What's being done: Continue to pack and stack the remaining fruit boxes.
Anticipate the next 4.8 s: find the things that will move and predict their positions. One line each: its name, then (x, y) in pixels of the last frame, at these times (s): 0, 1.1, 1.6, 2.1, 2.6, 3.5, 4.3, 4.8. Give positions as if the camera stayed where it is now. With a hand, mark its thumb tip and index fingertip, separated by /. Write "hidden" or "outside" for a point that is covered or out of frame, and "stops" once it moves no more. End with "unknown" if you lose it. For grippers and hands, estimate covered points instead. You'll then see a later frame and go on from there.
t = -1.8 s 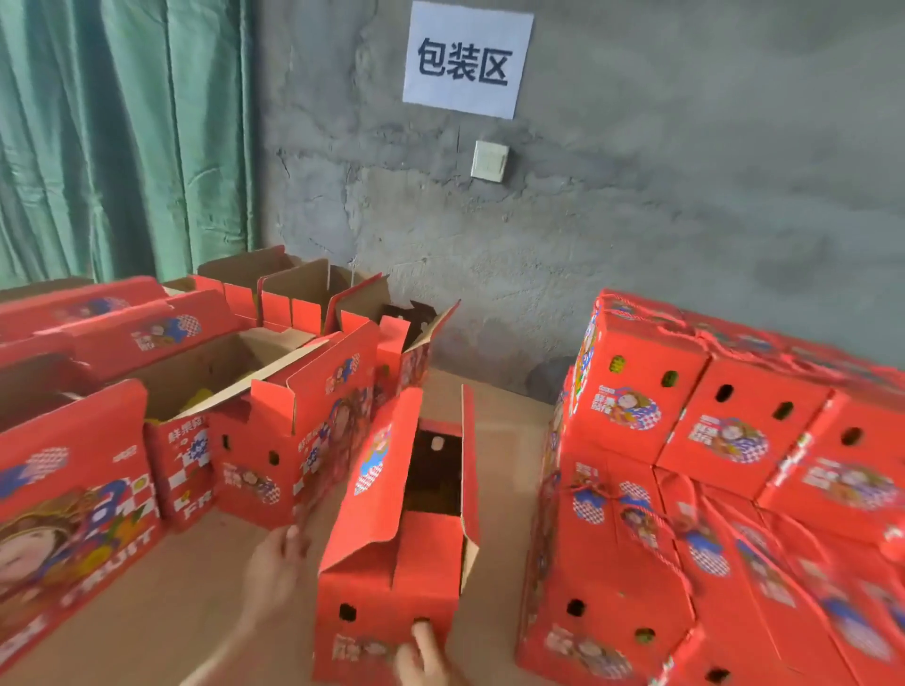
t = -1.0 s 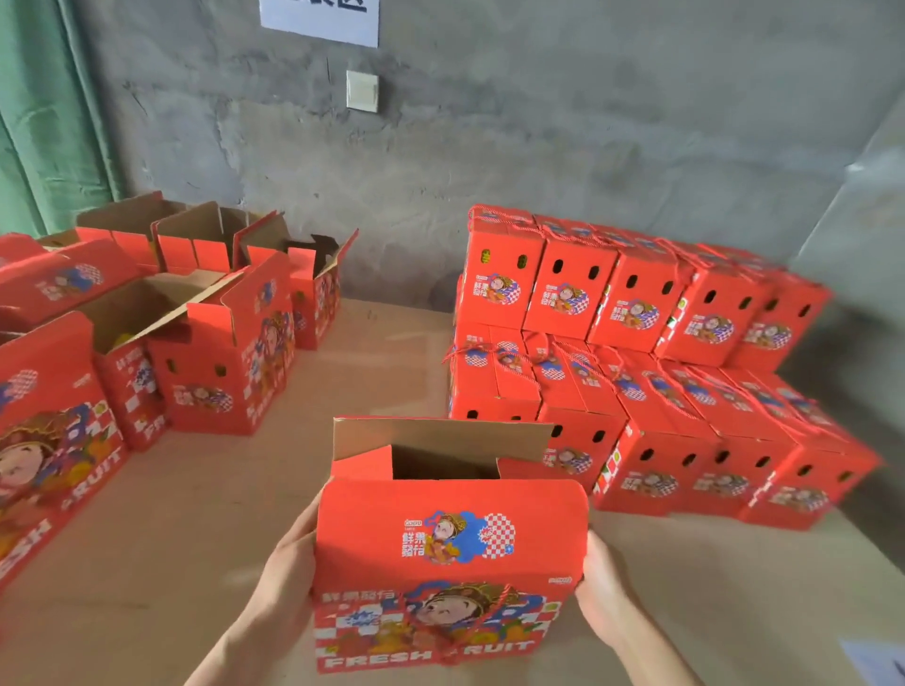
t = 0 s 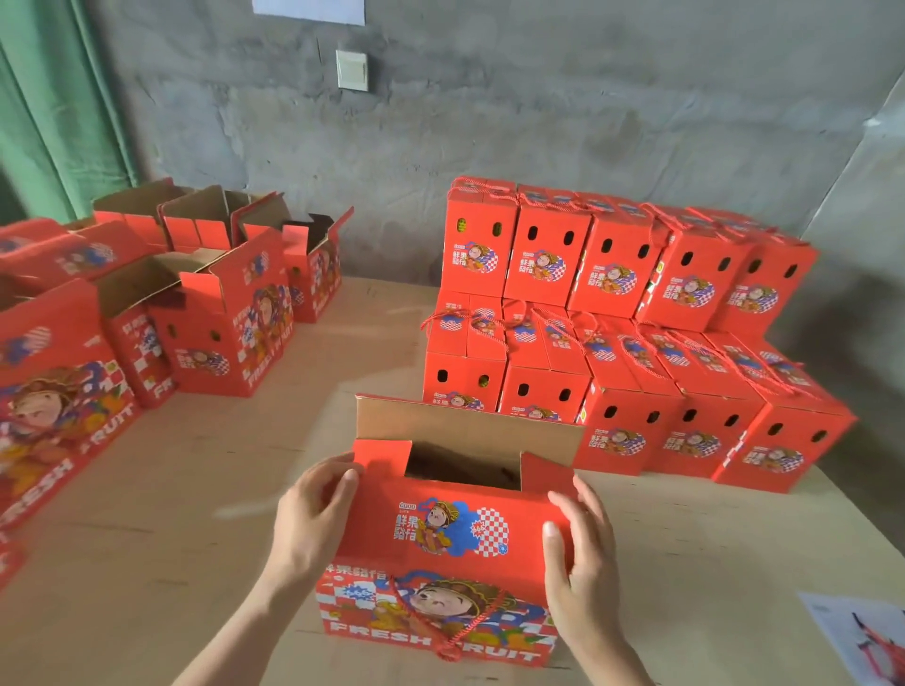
left hand: (351, 475)/(368, 476) (368, 468)/(369, 489) (366, 473)/(368, 466) (378, 500)/(376, 497) (382, 475)/(376, 487) (421, 489)/(389, 461) (422, 488)/(426, 432) (420, 484)/(433, 441)
right hand: (551, 519)/(549, 498) (552, 516)/(546, 502) (549, 520)/(544, 511) (527, 532)/(523, 494) (527, 493)/(535, 463) (520, 503)/(510, 465) (524, 496)/(503, 458) (526, 495)/(503, 461)

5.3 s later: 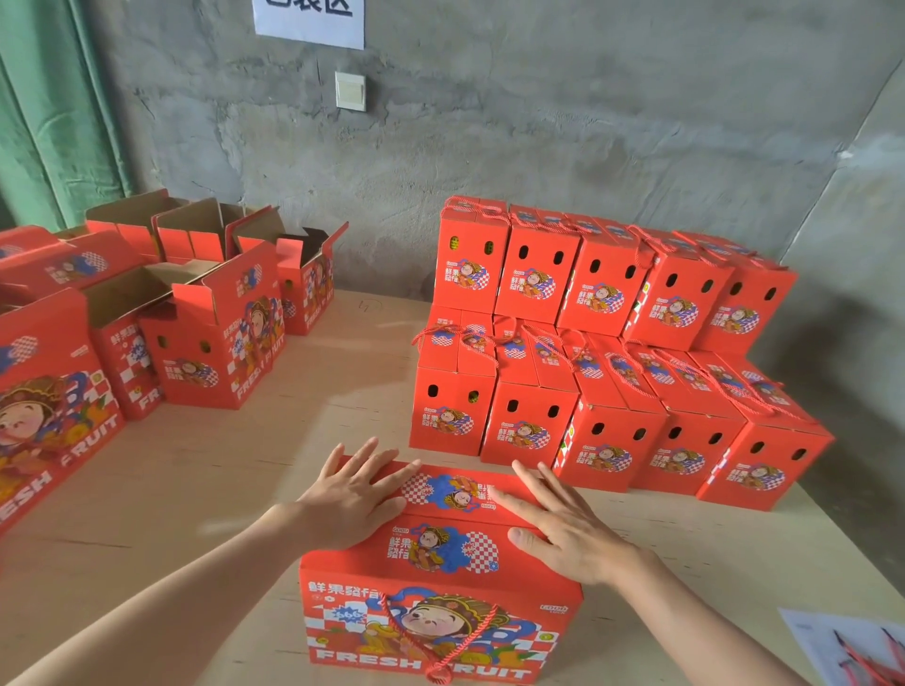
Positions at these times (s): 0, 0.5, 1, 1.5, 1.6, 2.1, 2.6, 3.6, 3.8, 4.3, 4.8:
red fruit gift box: (441, 570) (443, 569) (479, 548) (493, 536) (487, 532) (488, 536) (495, 556) (483, 555) (477, 553) (621, 464) (783, 335)
left hand: (405, 493)/(419, 453) (467, 541)/(465, 487) (460, 471)/(475, 442) (481, 500)/(486, 464) (468, 497)/(473, 457) (431, 491)/(443, 514) (494, 377)/(484, 407) (448, 493)/(446, 463) (448, 495)/(437, 457) (616, 410)/(563, 330) (750, 386)/(773, 329)
right hand: (507, 528)/(491, 485) (503, 527)/(486, 489) (517, 504)/(522, 468) (486, 563)/(521, 490) (468, 556)/(509, 492) (533, 491)/(514, 500) (482, 417)/(474, 422) (467, 421)/(466, 428) (507, 383)/(494, 387) (646, 208)/(634, 213) (803, 162)/(793, 177)

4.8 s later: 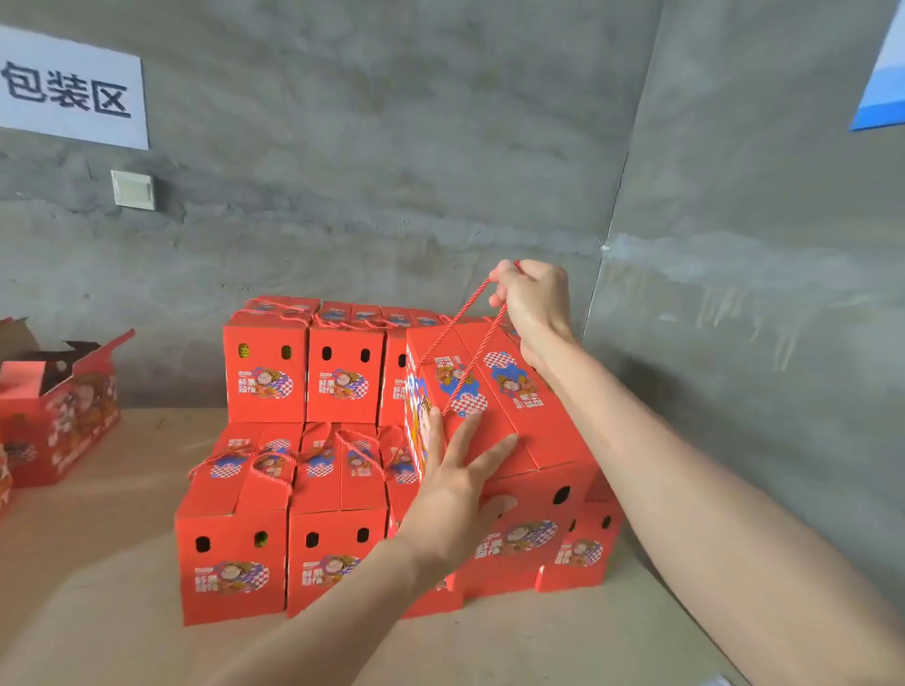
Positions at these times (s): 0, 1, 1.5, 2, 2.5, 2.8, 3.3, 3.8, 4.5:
red fruit gift box: (498, 446) (586, 405) (589, 403) (588, 423) hidden hidden hidden hidden hidden
left hand: (507, 489)/(515, 426) (544, 476)/(523, 416) (548, 460)/(533, 416) (369, 529)/(384, 547) outside unknown
right hand: (504, 272)/(492, 287) (536, 439)/(549, 383) (544, 419)/(543, 376) (379, 483)/(364, 479) outside outside unknown

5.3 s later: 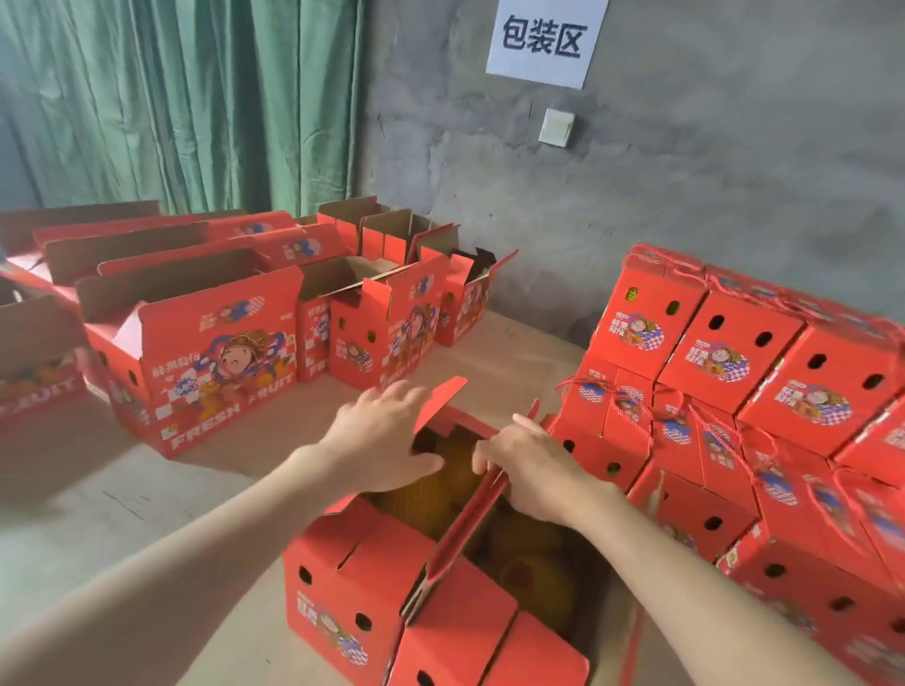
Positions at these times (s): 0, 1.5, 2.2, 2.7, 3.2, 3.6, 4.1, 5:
red fruit gift box: (389, 537) hidden hidden hidden (463, 415) stops
red fruit gift box: (205, 361) (219, 380) (222, 377) (289, 412) (435, 466) stops
red fruit gift box: (149, 266) (165, 301) (154, 314) (174, 387) (301, 447) (333, 422) stops
red fruit gift box: (31, 361) (31, 361) outside outside (106, 362) (120, 393) (221, 384) (223, 425)
red fruit gift box: (85, 240) (85, 240) (85, 240) (85, 240) (85, 240) (85, 240) (78, 266) (74, 305)
left hand: (443, 451)/(428, 398) (74, 287)/(87, 257) outside unknown
right hand: (510, 469)/(478, 468) (186, 274)/(172, 258) (161, 281)/(155, 280) (197, 323)/(182, 324) (310, 402)/(293, 418) (207, 301)/(207, 303) (186, 351)/(171, 360) (177, 346)/(187, 344)

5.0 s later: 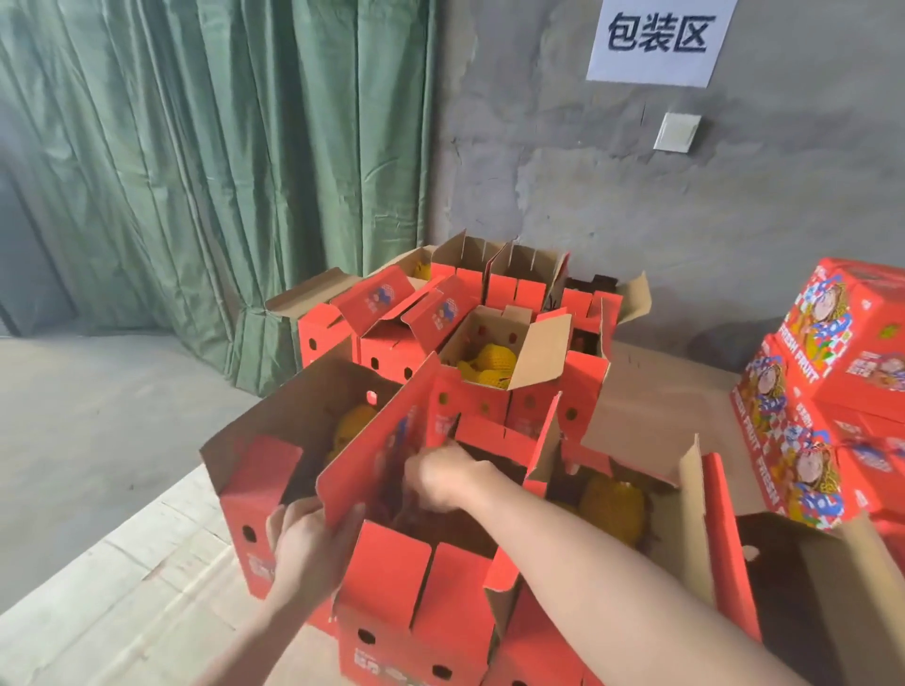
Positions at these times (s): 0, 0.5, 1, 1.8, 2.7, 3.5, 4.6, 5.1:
red fruit gift box: (445, 559) (438, 521) (438, 521) (438, 521) (438, 521) hidden hidden hidden
red fruit gift box: (318, 474) (338, 499) (349, 449) (349, 449) hidden hidden hidden hidden
red fruit gift box: (566, 389) (566, 389) (566, 383) (611, 404) (647, 419) stops
left hand: (357, 506)/(348, 545) (413, 451)/(387, 412) (452, 377)/(438, 341) (563, 445)/(568, 438) outside outside outside unknown
right hand: (418, 491)/(415, 480) (475, 433)/(476, 440) (595, 401)/(609, 340) (654, 423)/(674, 413) outside outside outside outside

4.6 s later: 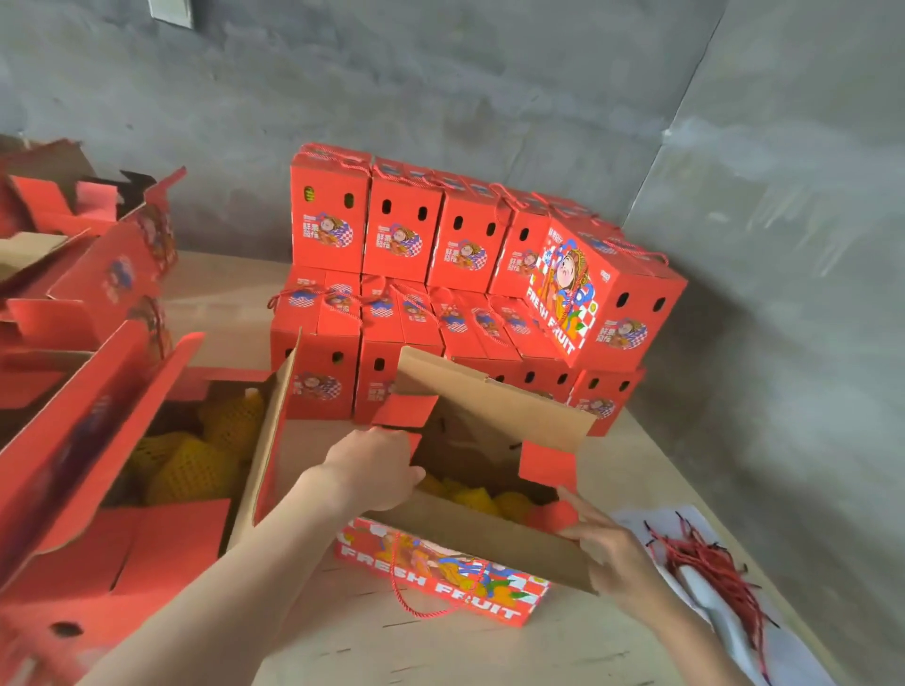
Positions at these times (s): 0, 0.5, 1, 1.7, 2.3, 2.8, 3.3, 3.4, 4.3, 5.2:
red fruit gift box: (467, 502) (480, 529) (496, 529) (473, 524) (474, 523) (478, 531) stops
right hand: (577, 547)/(545, 513) (580, 532)/(573, 492) (572, 472)/(582, 436) (559, 471)/(553, 482) (562, 477)/(558, 462) (544, 468)/(559, 408) (545, 463)/(532, 447) (542, 466)/(528, 448) (536, 468)/(517, 436) (527, 472)/(509, 436)

